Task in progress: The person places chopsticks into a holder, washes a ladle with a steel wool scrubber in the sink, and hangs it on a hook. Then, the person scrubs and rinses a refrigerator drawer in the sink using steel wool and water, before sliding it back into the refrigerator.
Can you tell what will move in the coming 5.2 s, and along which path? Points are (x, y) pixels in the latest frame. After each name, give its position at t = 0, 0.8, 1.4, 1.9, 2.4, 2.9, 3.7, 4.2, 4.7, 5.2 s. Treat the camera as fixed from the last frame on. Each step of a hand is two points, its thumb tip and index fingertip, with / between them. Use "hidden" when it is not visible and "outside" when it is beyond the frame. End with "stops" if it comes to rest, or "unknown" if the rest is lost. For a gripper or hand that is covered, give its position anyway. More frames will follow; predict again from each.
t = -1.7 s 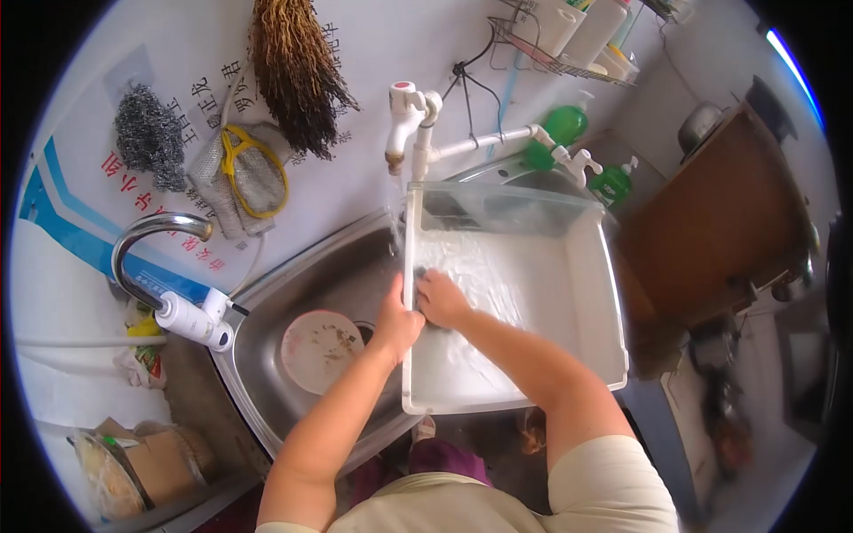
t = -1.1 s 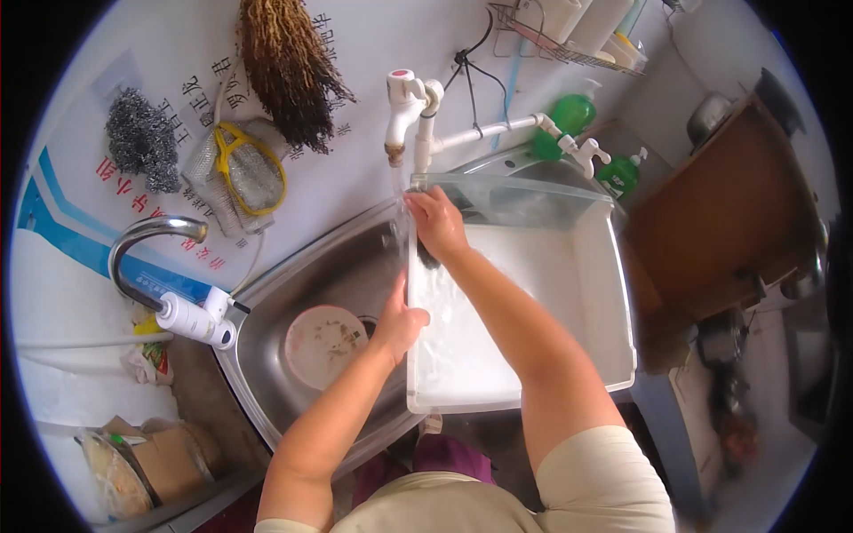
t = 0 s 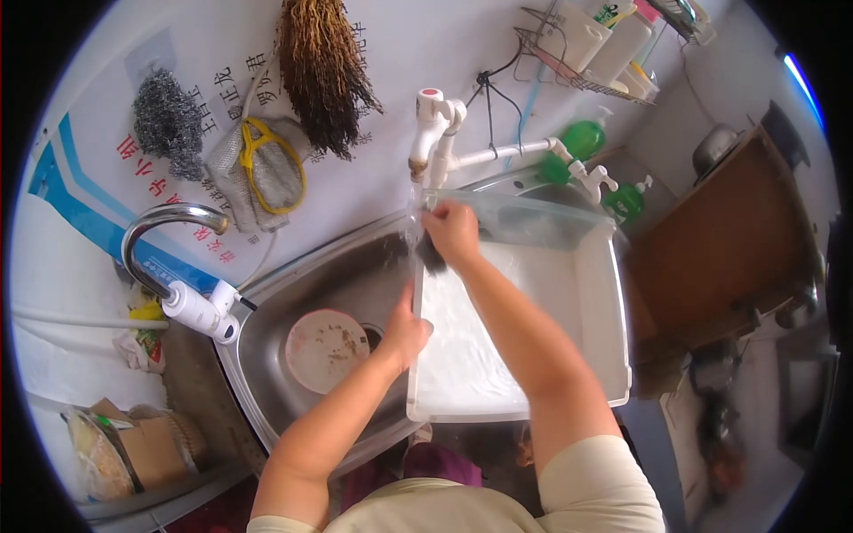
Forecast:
white plastic refrigerator drawer with clear front: (517, 306) (514, 314) (514, 315) (512, 317) (513, 323) (511, 326) (516, 318) stops
steel wool scrubber: (432, 253) (431, 305) (430, 321) (446, 404) (432, 408) (446, 418) (438, 407) (432, 354) (448, 252) (436, 363)
left hand: (426, 325)/(422, 277) (404, 289)/(431, 294) (420, 290)/(424, 274) (428, 299)/(435, 280) (428, 297)/(435, 281) (429, 298)/(436, 279) (429, 297)/(436, 276) (428, 298)/(432, 273) stops
right hand: (420, 221)/(434, 223) (419, 307)/(423, 302) (413, 324)/(425, 318) (447, 425)/(450, 399) (428, 429)/(429, 426) (454, 423)/(460, 415) (439, 421)/(457, 410) (446, 371)/(429, 351) (438, 265)/(438, 243) (447, 381)/(429, 377)

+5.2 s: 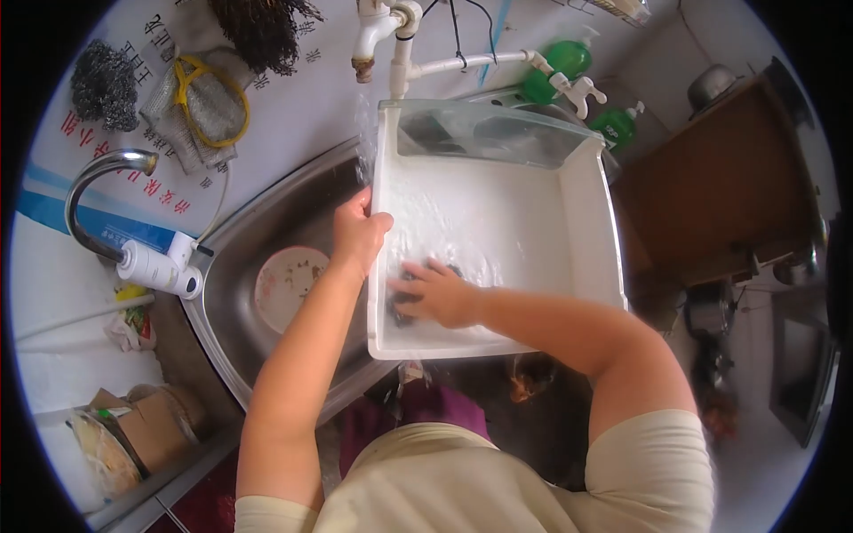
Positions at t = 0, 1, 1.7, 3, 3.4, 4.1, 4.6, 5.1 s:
white plastic refrigerator drawer with clear front: (493, 231) (496, 228) (497, 232) (494, 267) (402, 342) (352, 369) (337, 353) (281, 312)
steel wool scrubber: (407, 292) (469, 193) (414, 287) (414, 287) (414, 287) (414, 287) (414, 287) hidden
left hand: (387, 218)/(393, 187) (390, 222)/(397, 185) (387, 209)/(369, 179) (349, 262)/(350, 238) (295, 295)/(293, 270) (206, 317)/(220, 313) (209, 344)/(223, 336) (185, 343)/(187, 349)
right hand: (423, 313)/(402, 310) (473, 218)/(467, 192) (378, 14)/outside (628, 276)/(621, 255) (552, 328)/(550, 294) (551, 270)/(522, 283) (518, 199)/(486, 263) (342, 52)/(380, 141)

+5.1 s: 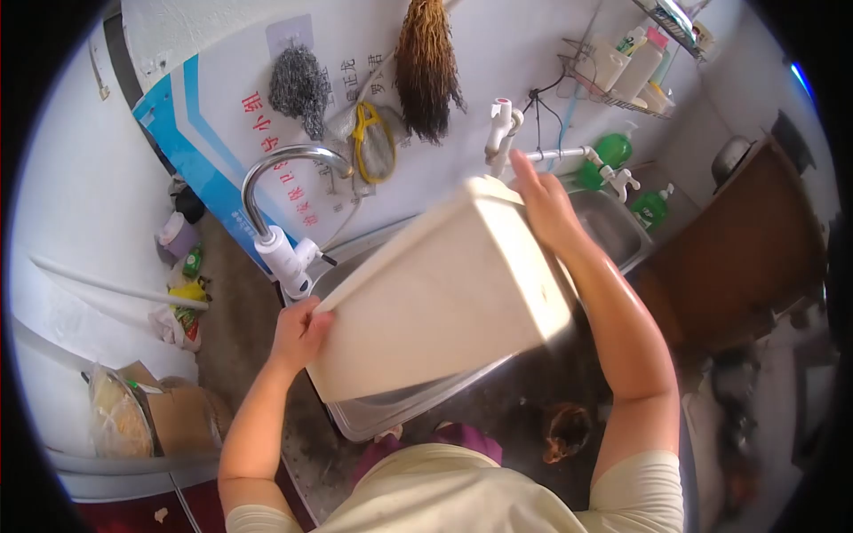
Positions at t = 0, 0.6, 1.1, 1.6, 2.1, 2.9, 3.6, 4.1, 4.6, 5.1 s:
white plastic refrigerator drawer with clear front: (440, 293) (435, 269) (424, 261) (434, 259) (451, 241) (546, 318) (556, 480) (599, 524) outside outside
left hand: (330, 311)/(318, 322) (321, 283)/(335, 299) (307, 272)/(329, 281) (318, 307)/(339, 294) (315, 308)/(331, 291) (356, 347)/(383, 336) (492, 523)/(495, 500) outside/(507, 513) outside outside
right hand: (514, 152)/(515, 203) (475, 104)/(480, 118) (548, 289)/(541, 293) (545, 307)/(576, 275) (589, 308)/(623, 267) (639, 367)/(631, 344) (578, 530)/(582, 508) outside outside unknown

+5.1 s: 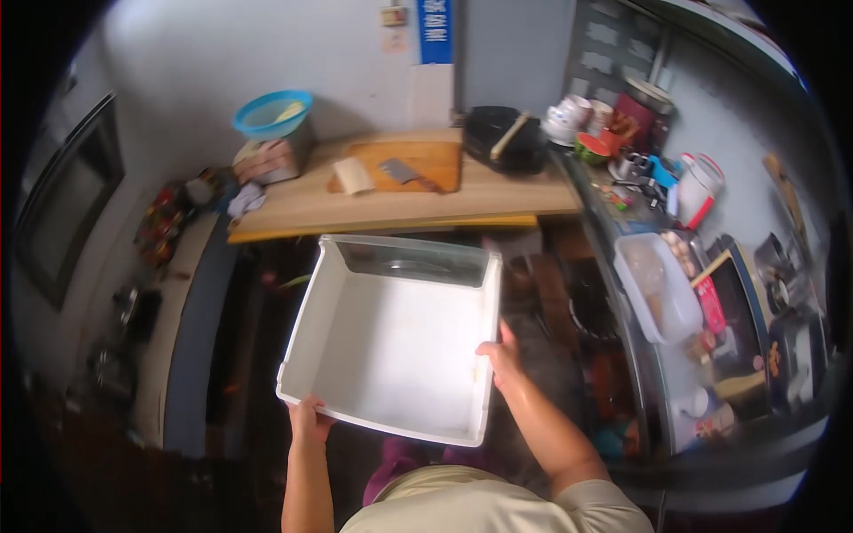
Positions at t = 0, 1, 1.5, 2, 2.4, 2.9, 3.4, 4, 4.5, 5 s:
white plastic refrigerator drawer with clear front: (397, 338) (498, 183) (492, 190) (479, 246) (490, 303) (506, 328) (507, 309) (575, 304) (605, 304) hidden
left hand: (321, 402)/(305, 375) (426, 191)/(421, 176) (414, 201)/(407, 197) (386, 263)/(392, 251) (405, 328)/(407, 318) (442, 337)/(438, 326) (455, 294)/(453, 289) (517, 282)/(515, 282) (515, 308)/(514, 311) (506, 304)/(507, 306)
right hand: (480, 349)/(483, 311) (539, 237)/(550, 227) (543, 240)/(546, 230) (530, 298)/(536, 287) (540, 343)/(548, 331) (528, 399)/(530, 397) (511, 385)/(515, 382) (562, 349)/(561, 348) (605, 320)/(602, 322) (545, 312)/(545, 313)

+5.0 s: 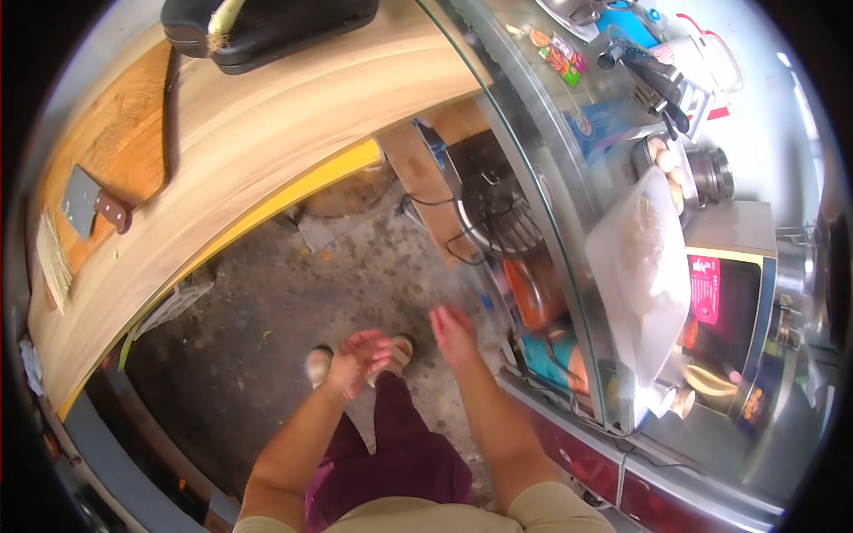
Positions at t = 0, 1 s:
left hand: (376, 342)/(378, 332) (150, 478)/(159, 479)
right hand: (444, 308)/(443, 304) (173, 464)/(168, 452)

